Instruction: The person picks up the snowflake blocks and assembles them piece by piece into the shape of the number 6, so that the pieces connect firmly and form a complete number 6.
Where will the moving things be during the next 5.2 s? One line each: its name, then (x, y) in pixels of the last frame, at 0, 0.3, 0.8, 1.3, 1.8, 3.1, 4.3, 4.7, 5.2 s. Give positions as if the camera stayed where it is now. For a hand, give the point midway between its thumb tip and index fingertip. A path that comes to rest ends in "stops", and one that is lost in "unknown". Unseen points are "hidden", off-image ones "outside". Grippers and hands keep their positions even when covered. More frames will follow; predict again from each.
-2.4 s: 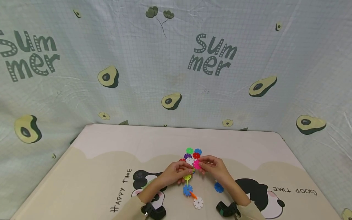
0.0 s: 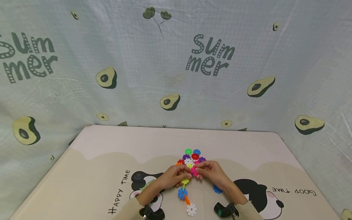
pink snowflake block: (194, 171) (194, 171) (193, 173) (191, 171) (191, 171) (189, 170) (189, 171) (190, 171) (188, 177)
white snowflake block: (191, 210) (194, 209) (197, 213) (196, 211) (195, 211) (200, 206) (203, 207) (204, 207) (206, 209)
right hand: (193, 168) (192, 167) (190, 168) (199, 162) (194, 163) (194, 165) (195, 169) (194, 168) (190, 170)

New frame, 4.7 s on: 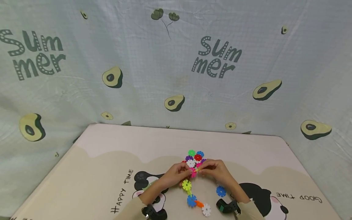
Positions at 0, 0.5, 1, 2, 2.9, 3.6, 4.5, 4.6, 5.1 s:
multicolored snowflake block chain: (187, 186) (186, 191) (185, 191) (185, 190) (184, 190) (184, 191) (184, 196) stops
pink snowflake block: (193, 173) (191, 179) (190, 178) (189, 178) (189, 178) (189, 179) (184, 181) stops
yellow snowflake block: (197, 170) (195, 172) (195, 170) (195, 169) (195, 170) (193, 172) (189, 175) stops
purple snowflake block: (203, 161) (203, 161) (204, 162) (204, 164) (200, 167) (197, 170) (194, 172) stops
right hand: (197, 170) (194, 172) (198, 166) (204, 162) (198, 165) (196, 168) (200, 166) (202, 166) (213, 176)

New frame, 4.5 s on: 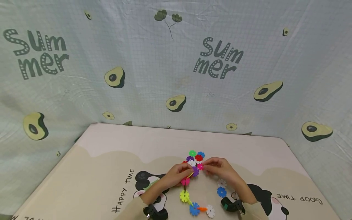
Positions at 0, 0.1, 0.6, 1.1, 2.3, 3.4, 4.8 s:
multicolored snowflake block chain: (185, 196) (185, 196) (185, 196) (185, 197) (190, 199) (190, 200) (189, 202)
pink snowflake block: (185, 182) (185, 181) (185, 182) (185, 182) (187, 185) (187, 186) (185, 189)
white snowflake block: (222, 183) (222, 183) (222, 183) (222, 182) (210, 176) (202, 172) (198, 173)
white snowflake block: (211, 211) (211, 211) (210, 211) (211, 211) (218, 210) stops
right hand: (201, 166) (203, 166) (215, 176) (218, 182) (208, 174) (201, 173) (197, 173)

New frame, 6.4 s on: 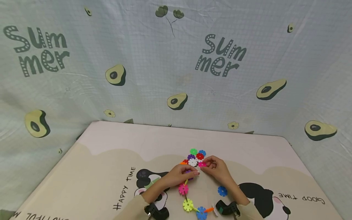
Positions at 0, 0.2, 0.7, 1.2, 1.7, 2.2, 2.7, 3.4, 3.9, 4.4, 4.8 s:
purple snowflake block: (188, 172) (188, 172) (188, 172) (188, 171) (188, 171) (188, 172) (191, 177) (188, 179) stops
white snowflake block: (197, 170) (197, 170) (197, 169) (197, 168) (197, 169) (196, 169) (195, 170) (193, 174) stops
pink snowflake block: (202, 164) (203, 164) (204, 165) (202, 167) (202, 168) (201, 170) (199, 170) stops
right hand: (200, 165) (200, 164) (202, 164) (200, 163) (199, 164) (198, 167) (197, 167) (199, 167) (209, 172) (217, 187) (216, 185)

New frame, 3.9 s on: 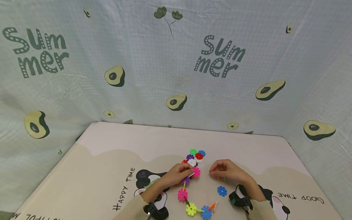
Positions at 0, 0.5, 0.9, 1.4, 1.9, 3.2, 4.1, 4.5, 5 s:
pink snowflake block: (183, 195) (182, 195) (183, 195) (183, 196) (184, 196) (186, 199) (188, 203) stops
yellow snowflake block: (184, 186) (184, 186) (184, 186) (184, 187) (185, 187) (186, 190) (186, 194) (185, 197) (184, 196)
purple snowflake block: (186, 180) (186, 180) (187, 180) (186, 181) (186, 182) (186, 183) (185, 186) (183, 190) (182, 189)
white snowflake block: (191, 175) (191, 175) (191, 175) (191, 176) (191, 176) (191, 177) (189, 181) (186, 183) (185, 182)
pink snowflake block: (196, 172) (196, 172) (196, 172) (196, 173) (196, 173) (195, 174) (194, 176) (191, 178) (189, 177)
blue snowflake block: (222, 191) (222, 191) (219, 186) (219, 185) (213, 180) (202, 173) (200, 173) (198, 174) (196, 172)
white snowflake block: (216, 206) (216, 205) (216, 206) (216, 206) (217, 206) (221, 214) stops
right hand: (209, 173) (216, 187) (215, 185) (216, 185) (211, 180) (203, 175) (200, 173) (197, 174) (202, 177)

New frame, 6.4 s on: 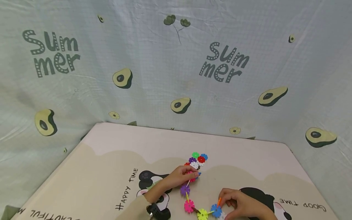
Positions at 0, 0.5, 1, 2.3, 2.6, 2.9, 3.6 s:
white snowflake block: (223, 216) (225, 215) (226, 213) (211, 182) (208, 176) (204, 171) (203, 174)
right hand: (220, 213) (222, 213) (223, 208) (208, 176) (205, 172) (204, 168) (201, 172)

